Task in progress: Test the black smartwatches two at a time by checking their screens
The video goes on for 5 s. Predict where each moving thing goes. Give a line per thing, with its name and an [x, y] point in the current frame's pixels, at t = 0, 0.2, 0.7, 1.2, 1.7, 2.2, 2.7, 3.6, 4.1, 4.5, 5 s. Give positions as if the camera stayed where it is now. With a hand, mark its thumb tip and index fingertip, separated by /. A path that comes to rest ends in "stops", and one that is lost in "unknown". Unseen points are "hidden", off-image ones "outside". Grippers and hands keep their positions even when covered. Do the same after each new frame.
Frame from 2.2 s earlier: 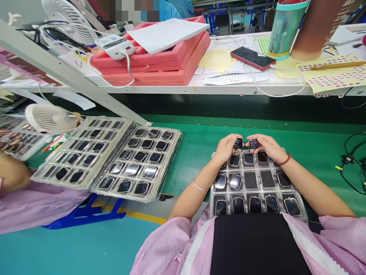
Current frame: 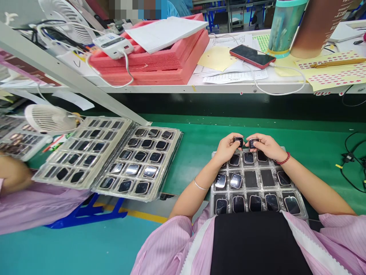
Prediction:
left hand: [242, 142]/[243, 138] [242, 143]/[242, 137] [242, 145]/[241, 137] [242, 145]/[241, 134] [242, 145]/[241, 135] [236, 149]/[241, 132] [241, 145]/[242, 132] [245, 144]/[242, 135] [244, 139]/[242, 139] [244, 144]/[242, 137] [243, 146]/[241, 136]

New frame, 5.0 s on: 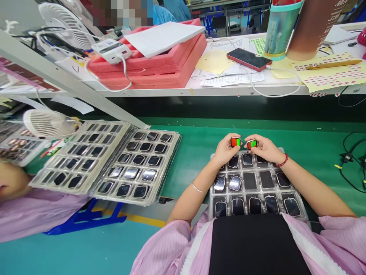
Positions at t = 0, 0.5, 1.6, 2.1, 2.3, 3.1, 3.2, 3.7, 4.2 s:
black smartwatch: [236, 142] [237, 142] [238, 142] [239, 142] [239, 141] [236, 142] [236, 142] [231, 134] [238, 140]
black smartwatch: [252, 144] [253, 144] [254, 145] [253, 144] [252, 144] [251, 143] [251, 142] [259, 133] [253, 139]
left hand: [242, 148]/[240, 138] [242, 147]/[241, 135] [241, 143]/[242, 136] [241, 147]/[242, 134] [243, 147]/[242, 134] [241, 149]/[240, 138] [241, 148]/[239, 136] [226, 128]/[238, 135] [243, 149]/[241, 135]
right hand: [251, 150]/[245, 142] [250, 151]/[245, 143] [249, 147]/[247, 144] [250, 151]/[245, 142] [252, 150]/[245, 141] [251, 151]/[244, 137] [250, 150]/[245, 135] [264, 127]/[249, 137] [250, 147]/[248, 134]

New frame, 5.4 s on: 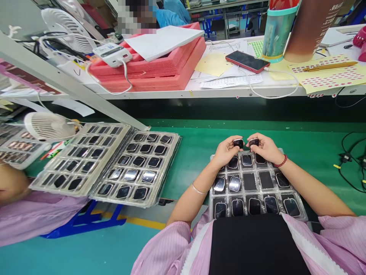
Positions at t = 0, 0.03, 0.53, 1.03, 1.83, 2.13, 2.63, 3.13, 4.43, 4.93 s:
black smartwatch: [238, 144] [238, 144] [238, 144] [236, 144] [238, 143] [237, 143] [235, 139] [260, 258] [236, 149] [232, 151]
black smartwatch: [254, 143] [253, 143] [253, 144] [253, 144] [252, 144] [252, 144] [252, 142] [252, 139] [259, 152] [277, 156]
left hand: [240, 148]/[242, 139] [240, 148]/[242, 139] [242, 148]/[242, 139] [241, 146]/[241, 140] [240, 148]/[241, 137] [240, 147]/[241, 137] [240, 147]/[241, 135] outside/[299, 244] [241, 154]/[241, 142] unknown
right hand: [250, 147]/[248, 141] [250, 147]/[248, 141] [250, 149]/[247, 143] [250, 149]/[246, 143] [249, 151]/[245, 143] [249, 150]/[245, 144] [249, 149]/[246, 142] [256, 134]/[249, 131] [256, 152]/[249, 146] unknown

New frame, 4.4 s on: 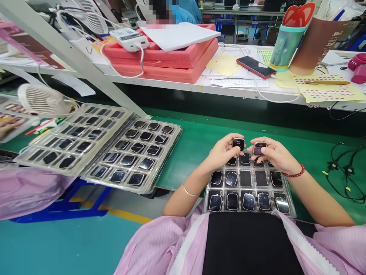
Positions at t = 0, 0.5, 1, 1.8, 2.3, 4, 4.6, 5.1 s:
black smartwatch: [238, 144] [236, 145] [232, 146] [230, 160] hidden [237, 144] [243, 144] hidden
black smartwatch: [259, 149] [276, 153] [297, 158] [255, 147] stops

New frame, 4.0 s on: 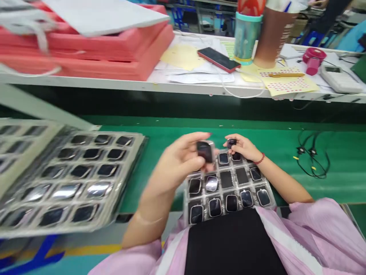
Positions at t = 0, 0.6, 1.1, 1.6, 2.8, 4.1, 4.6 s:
black smartwatch: [205, 151] [216, 147] hidden hidden [220, 144] [218, 141] [217, 145]
left hand: [206, 159]/[211, 139] [216, 150]/[219, 138] unknown

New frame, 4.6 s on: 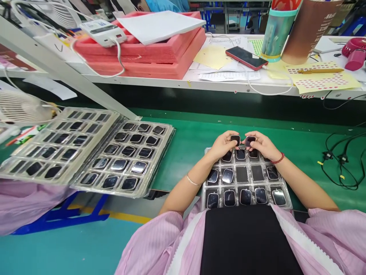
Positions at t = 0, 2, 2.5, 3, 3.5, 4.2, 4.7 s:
black smartwatch: [235, 141] [241, 170] stops
black smartwatch: [250, 141] [256, 169] stops
black smartwatch: [213, 152] [213, 152] [213, 152] [213, 152] [213, 152] [214, 150] [227, 150]
black smartwatch: hidden [267, 149] [267, 149] [267, 149] [267, 149] [258, 147] [244, 141]

